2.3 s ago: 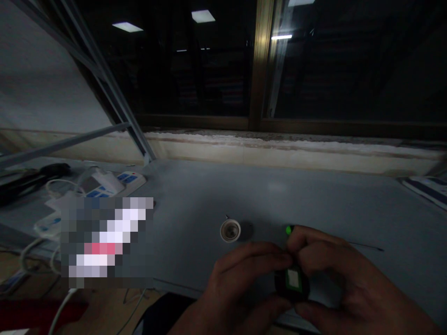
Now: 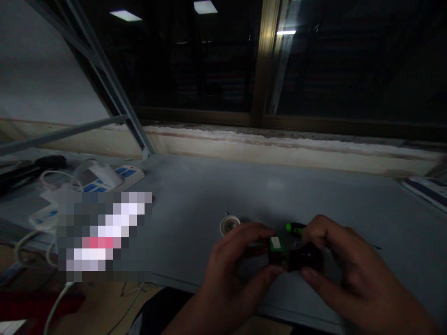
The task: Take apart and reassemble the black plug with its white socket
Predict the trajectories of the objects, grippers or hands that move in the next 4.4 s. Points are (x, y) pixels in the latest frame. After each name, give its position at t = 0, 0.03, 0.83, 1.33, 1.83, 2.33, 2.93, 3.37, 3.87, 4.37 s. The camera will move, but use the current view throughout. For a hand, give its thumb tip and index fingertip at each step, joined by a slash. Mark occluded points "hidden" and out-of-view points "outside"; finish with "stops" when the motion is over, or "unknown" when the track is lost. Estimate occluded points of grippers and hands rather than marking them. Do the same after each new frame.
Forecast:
black plug housing half with prongs: (277, 255) (274, 253) (266, 240) (267, 236) (258, 239) (249, 243) (251, 249) (248, 245) (242, 241) (242, 239)
black plug cover half: (306, 257) (308, 256) (303, 224) (303, 224) (301, 216) (277, 235) (270, 248) (270, 244) (271, 243) (275, 246)
green plug insert: (275, 244) (273, 241) (280, 230) (274, 232) (268, 234) stops
left hand: (276, 272)/(275, 239) (275, 269)/(275, 237) (268, 249)/(275, 232) (266, 246)/(275, 238) (260, 249)/(271, 223) (265, 250)/(262, 241) (258, 249)/(266, 251) (258, 247)/(260, 245) (258, 239)/(258, 234) (263, 234)/(258, 232)
right hand: (303, 267)/(315, 261) (304, 264)/(316, 258) (291, 231)/(290, 213) (290, 230)/(290, 211) (300, 215)/(301, 206) (286, 244)/(266, 226) (289, 232)/(288, 225) (285, 249)/(277, 246) (274, 260)/(264, 231) (274, 263)/(265, 238)

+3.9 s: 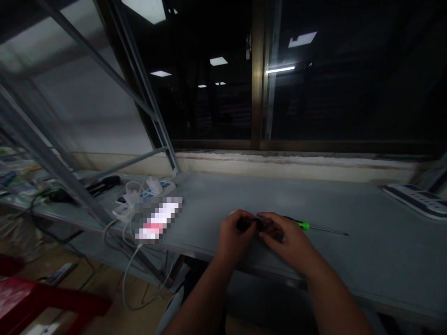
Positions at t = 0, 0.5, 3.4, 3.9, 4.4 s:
black plug housing half with prongs: (243, 224) (243, 223) (245, 239) (244, 239) (243, 235)
black plug cover half: (261, 225) (264, 227) hidden hidden (258, 239)
left hand: (253, 223)/(254, 220) (257, 220)/(254, 220) (254, 244)/(250, 243) (251, 247)/(251, 240) (251, 241)/(252, 238)

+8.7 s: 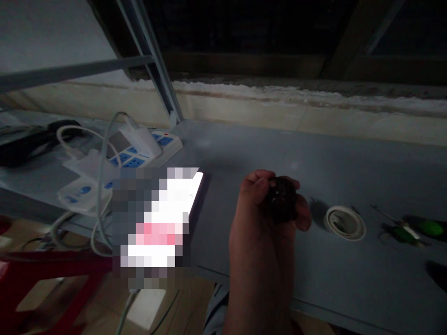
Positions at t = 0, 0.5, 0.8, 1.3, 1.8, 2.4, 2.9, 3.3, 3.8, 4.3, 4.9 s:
black plug housing half with prongs: (281, 199) (300, 205) (307, 202) (320, 192) (314, 192) (327, 197) (332, 199) (328, 201) (336, 199) (348, 208) (353, 211)
left hand: (268, 178)/(274, 181) (290, 181)/(296, 183) (301, 181)/(304, 184) (311, 191)/(310, 169) (325, 196)/(301, 171) (334, 200)/(326, 191) (348, 205)/(330, 187) (347, 209)/(327, 188) (356, 213)/(344, 187) (363, 222)/(354, 192) (368, 226)/(366, 196)

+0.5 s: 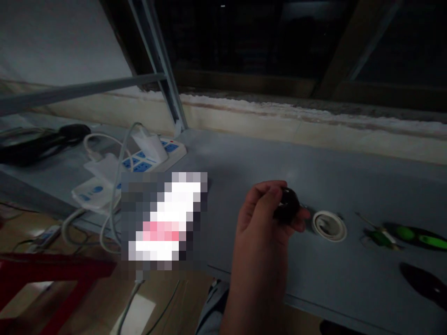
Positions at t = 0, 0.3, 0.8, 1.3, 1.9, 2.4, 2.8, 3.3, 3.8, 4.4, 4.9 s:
black plug housing half with prongs: (286, 206) (292, 204) (304, 196) (299, 196) (311, 201) (315, 203) (312, 204) (318, 202) (328, 210) (331, 212) (324, 215)
left hand: (278, 185)/(284, 187) (288, 186)/(291, 189) (296, 195)/(297, 176) (307, 198)/(289, 178) (316, 203)/(310, 195) (328, 207)/(314, 192) (327, 211)/(312, 193) (334, 214)/(325, 192) (340, 222)/(333, 196) (343, 225)/(342, 200) (337, 222)/(327, 201)

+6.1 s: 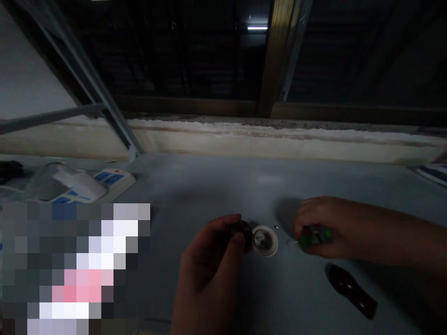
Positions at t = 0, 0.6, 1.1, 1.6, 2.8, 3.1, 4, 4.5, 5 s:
black plug housing half with prongs: (240, 234) (246, 247) (242, 245) (244, 248) (247, 248) (246, 247) (246, 252) (240, 243) (241, 230)
green plug insert: (305, 241) (268, 236) (259, 229) (261, 238) (262, 241) (257, 238) (242, 235) (229, 227) (224, 231)
left hand: (243, 234)/(240, 223) (262, 259)/(247, 230) (258, 257)/(249, 225) (259, 251)/(256, 228) (264, 254)/(263, 238) (264, 248)/(259, 237) (246, 236)/(241, 241) (228, 229)/(227, 221) (234, 228)/(224, 217)
right hand: (311, 248)/(305, 250) (271, 240)/(258, 239) (276, 237)/(255, 238) (269, 249)/(256, 242) (260, 241)/(261, 244) (258, 242)/(257, 244) (292, 187)/(290, 187) (301, 190)/(298, 193) (319, 228)/(316, 225)

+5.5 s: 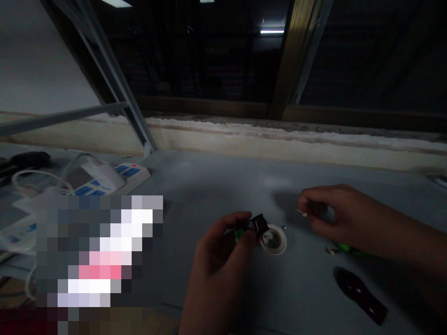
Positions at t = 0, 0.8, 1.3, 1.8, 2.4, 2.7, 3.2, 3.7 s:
black plug housing half with prongs: (254, 228) (253, 236) (256, 234) (260, 240) (259, 244) (261, 248) (255, 238) (252, 236)
green plug insert: (240, 234) (237, 242) (242, 242) (246, 246) (245, 250) (244, 254) (238, 246) (232, 240)
thin wire with brass contact: (302, 213) (270, 236) (265, 232) (265, 231) (268, 235) (269, 238) (264, 228) (261, 226)
left hand: (257, 228)/(252, 217) (260, 233)/(260, 225) (269, 236)/(263, 222) (275, 242)/(270, 231) (270, 239)/(272, 239) (271, 241)/(271, 240) (257, 231)/(255, 231) (252, 228)/(249, 227)
right hand: (316, 222)/(308, 223) (287, 242)/(284, 244) (282, 239)/(278, 242) (278, 236)/(277, 239) (278, 239)/(287, 249) (276, 240)/(285, 251) (304, 209)/(304, 212) (344, 247)/(333, 246)

